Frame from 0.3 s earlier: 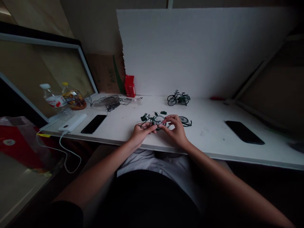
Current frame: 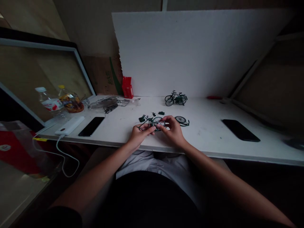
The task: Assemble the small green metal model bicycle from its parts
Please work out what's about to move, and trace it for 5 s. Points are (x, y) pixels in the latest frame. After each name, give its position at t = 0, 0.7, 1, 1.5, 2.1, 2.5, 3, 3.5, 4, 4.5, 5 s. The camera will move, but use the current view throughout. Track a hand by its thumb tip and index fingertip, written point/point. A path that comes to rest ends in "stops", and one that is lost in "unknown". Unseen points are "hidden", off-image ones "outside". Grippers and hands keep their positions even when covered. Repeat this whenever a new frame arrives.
green model bicycle frame with rear wheel: (152, 123) (151, 123) (151, 122) (151, 122) (142, 113) (140, 113) (139, 113) (140, 113) (148, 123) (150, 125) (151, 126)
left hand: (156, 127)/(154, 127) (155, 128)/(153, 127) (155, 128)/(153, 127) (155, 128)/(153, 126) (145, 118)/(143, 117) (144, 118)/(142, 117) (142, 117)/(140, 116) (144, 118)/(142, 117) (154, 127)/(150, 126) (155, 130)/(152, 129) (155, 130)/(152, 130)
right hand: (158, 125)/(162, 120) (160, 121)/(159, 120) (160, 120)/(160, 119) (163, 117)/(161, 117) (168, 122)/(165, 120) (160, 122)/(155, 122) (148, 124)/(148, 126) (148, 117)/(147, 119) (159, 127)/(159, 128) stops

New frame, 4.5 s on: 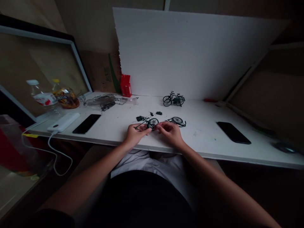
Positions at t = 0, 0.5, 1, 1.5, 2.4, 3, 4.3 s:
right hand: (157, 126)/(157, 128) (157, 126)/(157, 128) (158, 125)/(158, 127) (157, 126)/(157, 131) stops

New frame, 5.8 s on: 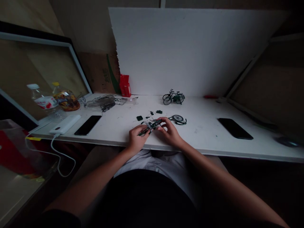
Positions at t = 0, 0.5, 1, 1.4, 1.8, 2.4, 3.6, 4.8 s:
left hand: (151, 130)/(149, 131) (152, 130)/(149, 132) (152, 129)/(150, 129) (153, 130)/(150, 129) (153, 131)/(151, 129) (153, 130)/(150, 129) (153, 130)/(150, 132) (155, 134)/(156, 126)
right hand: (158, 127)/(157, 120) (157, 126)/(159, 128) (157, 126)/(158, 129) (158, 126)/(158, 129) (159, 125)/(159, 130) (158, 125)/(159, 130) (157, 127)/(157, 120) (158, 128)/(160, 127)

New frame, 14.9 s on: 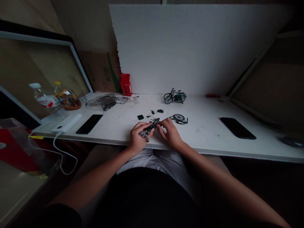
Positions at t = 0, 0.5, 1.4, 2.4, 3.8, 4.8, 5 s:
left hand: (153, 129)/(153, 123) (153, 129)/(154, 123) (149, 131)/(155, 123) (146, 131)/(155, 123) (150, 134)/(157, 126) (153, 135)/(160, 125) (152, 134)/(159, 124)

